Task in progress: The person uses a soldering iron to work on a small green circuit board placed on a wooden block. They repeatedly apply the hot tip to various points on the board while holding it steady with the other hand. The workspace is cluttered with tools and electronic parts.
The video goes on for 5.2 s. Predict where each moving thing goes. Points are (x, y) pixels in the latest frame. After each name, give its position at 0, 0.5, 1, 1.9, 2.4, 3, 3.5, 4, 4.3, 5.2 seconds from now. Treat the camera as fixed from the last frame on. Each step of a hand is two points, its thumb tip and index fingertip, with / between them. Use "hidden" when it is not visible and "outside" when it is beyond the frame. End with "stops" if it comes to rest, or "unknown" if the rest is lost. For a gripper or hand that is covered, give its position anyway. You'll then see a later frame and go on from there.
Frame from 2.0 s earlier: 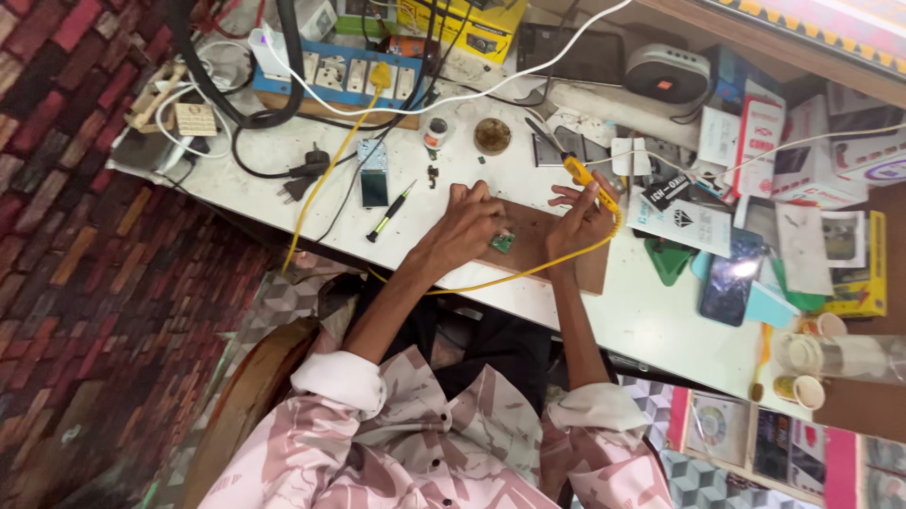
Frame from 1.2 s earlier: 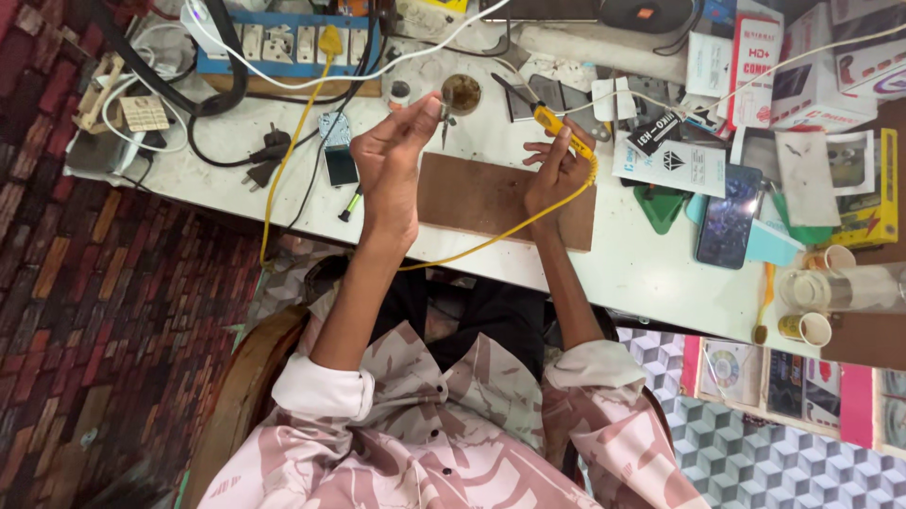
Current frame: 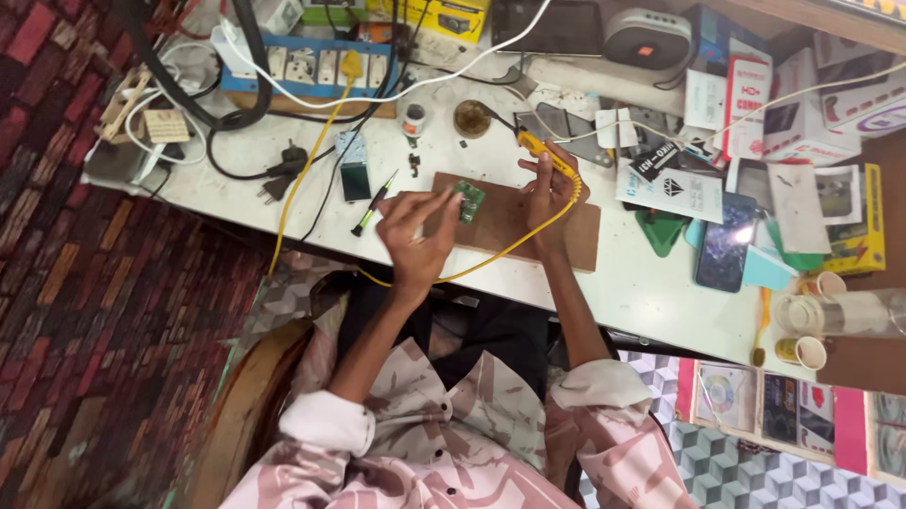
yellow soldering iron: (532, 144) (512, 152) (522, 145) (528, 147) (529, 149) (538, 152) (537, 151) (535, 146) (534, 142) (580, 228)
small green circuit board: (467, 201) (466, 206) (462, 203) (462, 203) (462, 203) (462, 203) (462, 203) (465, 221) (465, 222) (458, 219)
left hand: (456, 197)/(449, 183) (462, 201)/(457, 198) (451, 231)/(457, 213) (479, 339)/(460, 354) (482, 305)/(490, 237) (439, 268)/(439, 267) (479, 253)/(485, 198) (476, 247)/(475, 207) (479, 240)/(476, 209) (473, 227)/(453, 148)
right hand: (545, 154)/(547, 138) (524, 158)/(524, 146) (534, 159)/(536, 143) (544, 157)/(545, 142) (544, 163)/(544, 147) (553, 170)/(556, 153) (552, 165)/(553, 152) (546, 153)/(546, 142) (548, 152)/(547, 141) (625, 236)/(604, 229)

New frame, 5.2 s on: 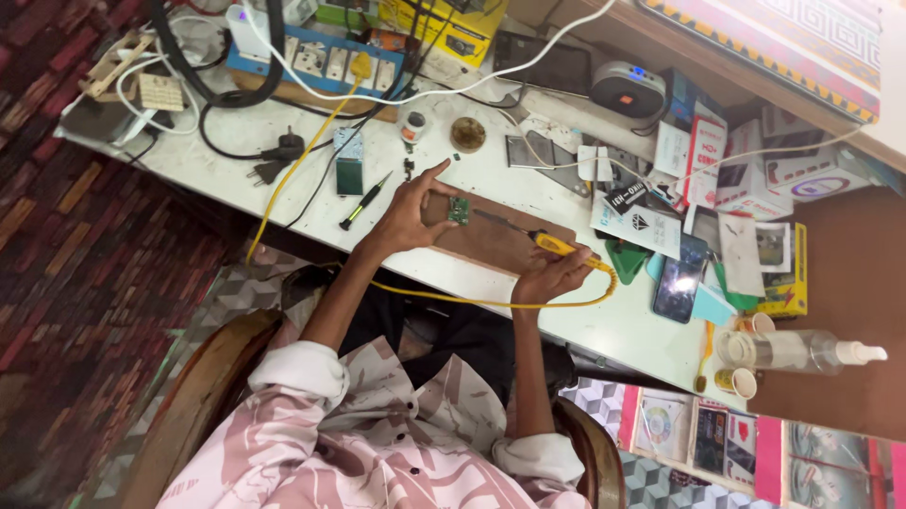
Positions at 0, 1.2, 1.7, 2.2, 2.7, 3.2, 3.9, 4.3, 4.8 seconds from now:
yellow soldering iron: (551, 243) (550, 229) (545, 225) (537, 226) (505, 211) (496, 229) (513, 251) (586, 273) (591, 265)
left hand: (457, 230)/(450, 156) (454, 233)/(452, 166) (454, 233)/(452, 168) (455, 232)/(457, 178) (460, 230)/(462, 181) (461, 227)/(462, 182) (467, 223)/(468, 183) (466, 223)/(470, 168) (460, 217)/(465, 165)
right hand: (588, 253)/(570, 247) (589, 230)/(564, 230) (587, 227)/(562, 227) (570, 220)/(547, 227) (503, 210)/(512, 202) (514, 246)/(499, 227) (538, 274)/(520, 260) (628, 305)/(609, 283) (628, 288)/(607, 273)

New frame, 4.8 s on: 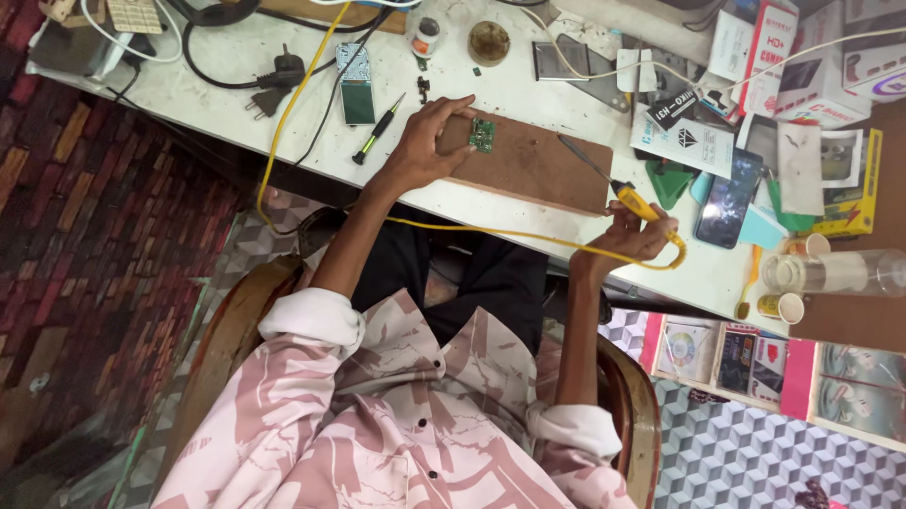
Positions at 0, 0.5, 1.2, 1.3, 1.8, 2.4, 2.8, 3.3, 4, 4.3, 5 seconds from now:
yellow soldering iron: (631, 199) (637, 200) (635, 203) (637, 204) (634, 201) (631, 197) (632, 203) (601, 180) (568, 198) (564, 202) (561, 203)
small green circuit board: (483, 134) (488, 134) (486, 138) (486, 137) (484, 141) (485, 142) (484, 141) (486, 143) (500, 162) stops
left hand: (479, 150)/(484, 85) (475, 155)/(478, 95) (477, 162)/(475, 97) (477, 162)/(473, 96) (475, 165)/(471, 96) (476, 164)/(472, 93) (477, 162)/(472, 91) (480, 164)/(478, 92) (539, 128)/(569, 130) (537, 140)/(551, 145) (535, 149)/(542, 150)
right hand: (676, 226)/(650, 209) (679, 216)/(653, 206) (679, 218)/(654, 209) (680, 218)/(652, 209) (674, 214)/(647, 207) (673, 211)/(645, 200) (671, 217)/(644, 203) (652, 187)/(626, 183) (604, 202)/(586, 201) (597, 207)/(580, 208) (598, 206)/(578, 206)

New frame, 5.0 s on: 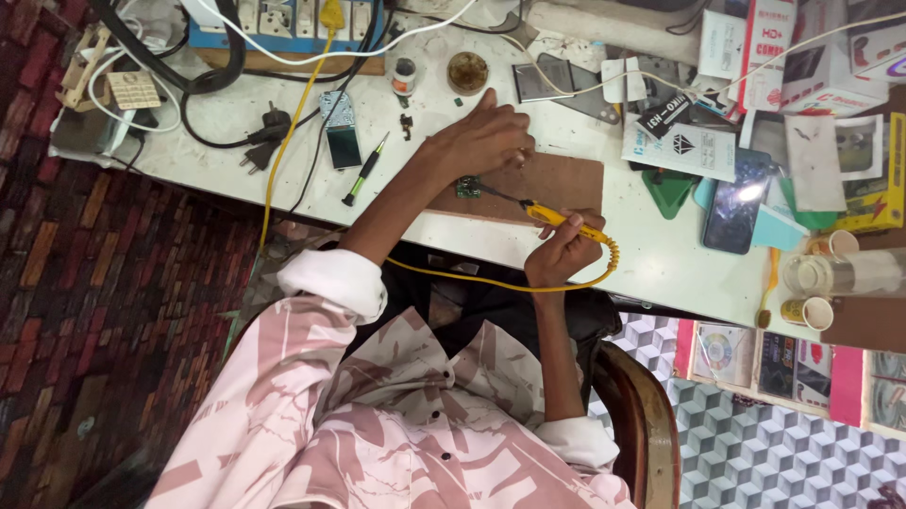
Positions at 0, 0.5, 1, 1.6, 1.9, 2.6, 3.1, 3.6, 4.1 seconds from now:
yellow soldering iron: (542, 213) (544, 214) (539, 215) (541, 216) (542, 226) (550, 230) (553, 232) (557, 229) (561, 226)
left hand: (514, 162)/(521, 162) (524, 145)/(538, 148) (527, 169)/(529, 145) (533, 156)/(537, 146) (518, 155)/(521, 149) (537, 158)/(539, 129) (523, 124)/(525, 121) (467, 152)/(476, 134) (456, 186)/(461, 115)
right hand: (579, 213)/(561, 215) (578, 216)/(560, 218) (575, 217)/(559, 218) (574, 218)/(557, 221) (577, 227)/(563, 226) (590, 242)/(574, 235) (592, 248)/(579, 242) (599, 246)/(583, 238) (603, 243)/(587, 235)

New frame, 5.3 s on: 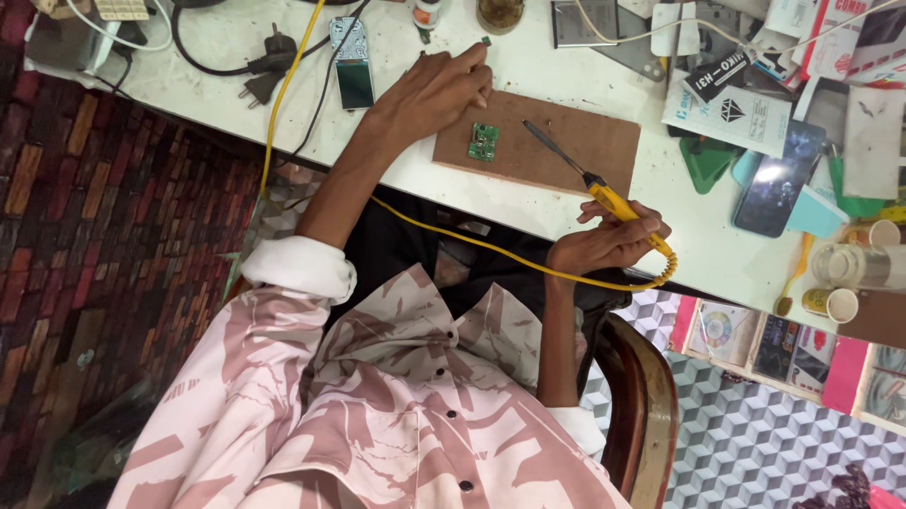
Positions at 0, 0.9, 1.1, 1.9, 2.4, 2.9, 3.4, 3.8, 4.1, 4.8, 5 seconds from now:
yellow soldering iron: (607, 198) (613, 199) (608, 201) (588, 177) (576, 164) (578, 167) (578, 167) (577, 165) (579, 161) (548, 93) (582, 78)
left hand: (485, 94)/(475, 91) (496, 117)/(494, 127) (482, 136)/(485, 105) (487, 164)/(477, 101) (492, 164)/(481, 115) (490, 166)/(482, 116) stops
right hand: (655, 225)/(632, 207) (661, 226)/(635, 212) (660, 226)/(635, 213) (637, 186)/(612, 181) (623, 169)/(604, 170) (620, 170)/(601, 175) (618, 169)/(602, 170) (621, 163)/(600, 166) (625, 161)/(605, 162) (553, 75)/(575, 88) (610, 10)/(612, 50)

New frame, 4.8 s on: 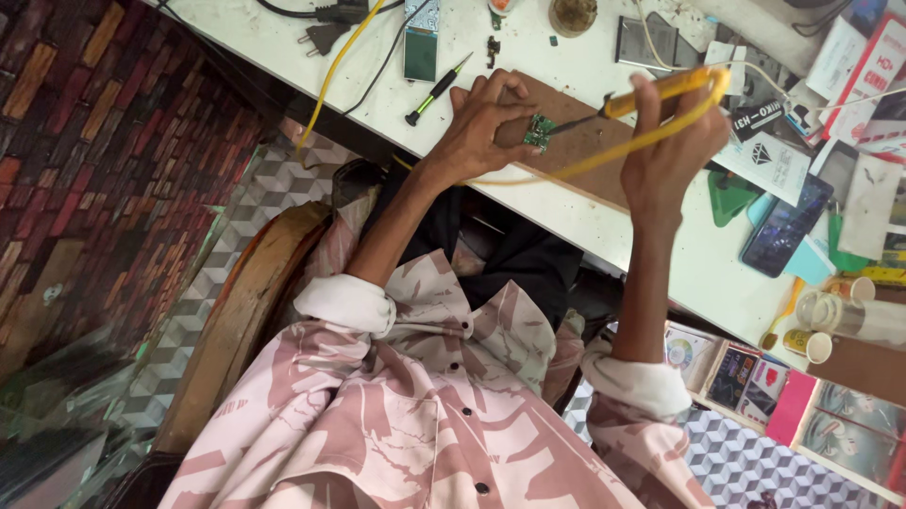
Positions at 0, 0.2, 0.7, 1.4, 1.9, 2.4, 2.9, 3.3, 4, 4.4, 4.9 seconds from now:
yellow soldering iron: (627, 102) (649, 93) (654, 139) (636, 178) (660, 183) (681, 170) (697, 178) (660, 155) (647, 153) stops
right hand: (640, 86)/(654, 103) (697, 33)/(683, 72) (703, 124)/(681, 147) (680, 176)/(654, 202) (708, 198)/(674, 199) (711, 212)/(690, 177) (743, 204)/(714, 182) (711, 161)/(681, 153) (699, 158)/(666, 152) (698, 157)/(670, 153) (692, 160)/(661, 156)

